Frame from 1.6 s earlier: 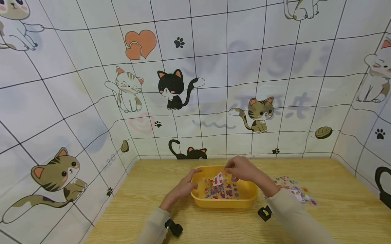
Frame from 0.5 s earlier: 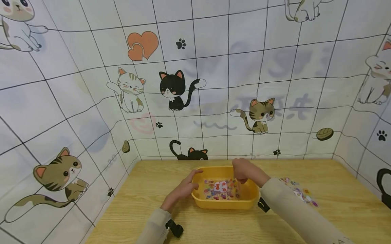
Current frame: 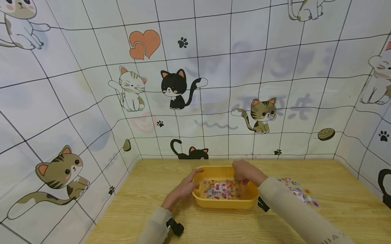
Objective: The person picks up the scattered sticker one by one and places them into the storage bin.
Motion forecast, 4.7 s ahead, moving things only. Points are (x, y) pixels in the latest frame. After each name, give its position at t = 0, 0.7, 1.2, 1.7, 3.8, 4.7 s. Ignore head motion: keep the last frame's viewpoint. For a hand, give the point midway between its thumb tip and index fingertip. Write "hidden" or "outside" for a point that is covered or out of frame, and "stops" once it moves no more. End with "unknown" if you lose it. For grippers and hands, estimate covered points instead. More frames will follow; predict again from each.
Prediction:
right hand: (240, 177) (241, 181) (241, 181) (240, 180) (304, 193) (308, 194)

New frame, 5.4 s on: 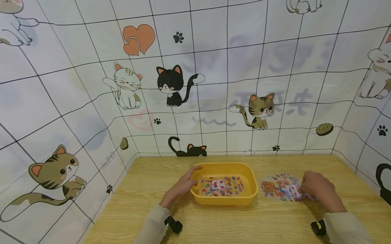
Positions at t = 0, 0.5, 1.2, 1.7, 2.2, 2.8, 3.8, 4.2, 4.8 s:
clear bear and bunny sticker sheet: (283, 186) (283, 186) (283, 185) (282, 182) (282, 176) (280, 168) (277, 161) (272, 162) (259, 162)

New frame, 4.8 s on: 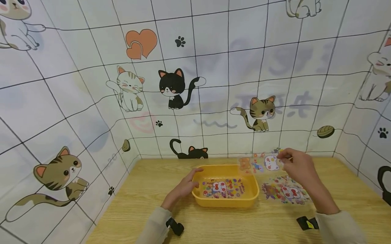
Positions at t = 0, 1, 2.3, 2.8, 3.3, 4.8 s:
clear bear and bunny sticker sheet: (260, 163) (244, 166) (219, 182) (221, 185) (222, 189) (222, 190)
right hand: (283, 159) (264, 159) (233, 170) (232, 176) (242, 180) (240, 188)

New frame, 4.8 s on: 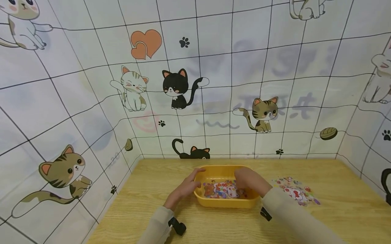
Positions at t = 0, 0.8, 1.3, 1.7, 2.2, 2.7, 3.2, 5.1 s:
right hand: (242, 189) (244, 175) (254, 171) (263, 172) (276, 171) (294, 176) (304, 187) (304, 192)

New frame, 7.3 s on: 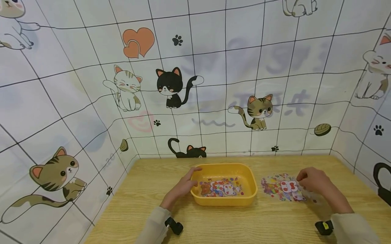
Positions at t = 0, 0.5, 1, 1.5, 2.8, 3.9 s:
clear Hello Kitty sticker sheet: (287, 186) (284, 181) (284, 175) (284, 171) (276, 161) (240, 168)
right hand: (302, 182) (303, 177) (305, 171) (305, 167) (298, 160) (257, 163)

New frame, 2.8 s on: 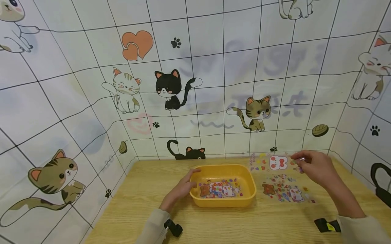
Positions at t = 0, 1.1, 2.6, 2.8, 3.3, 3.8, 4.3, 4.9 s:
clear Hello Kitty sticker sheet: (275, 162) (239, 169) (217, 184) (218, 185) (219, 186) stops
right hand: (297, 160) (256, 164) (227, 172) (228, 173) (236, 173) (236, 175) (237, 180) (235, 181)

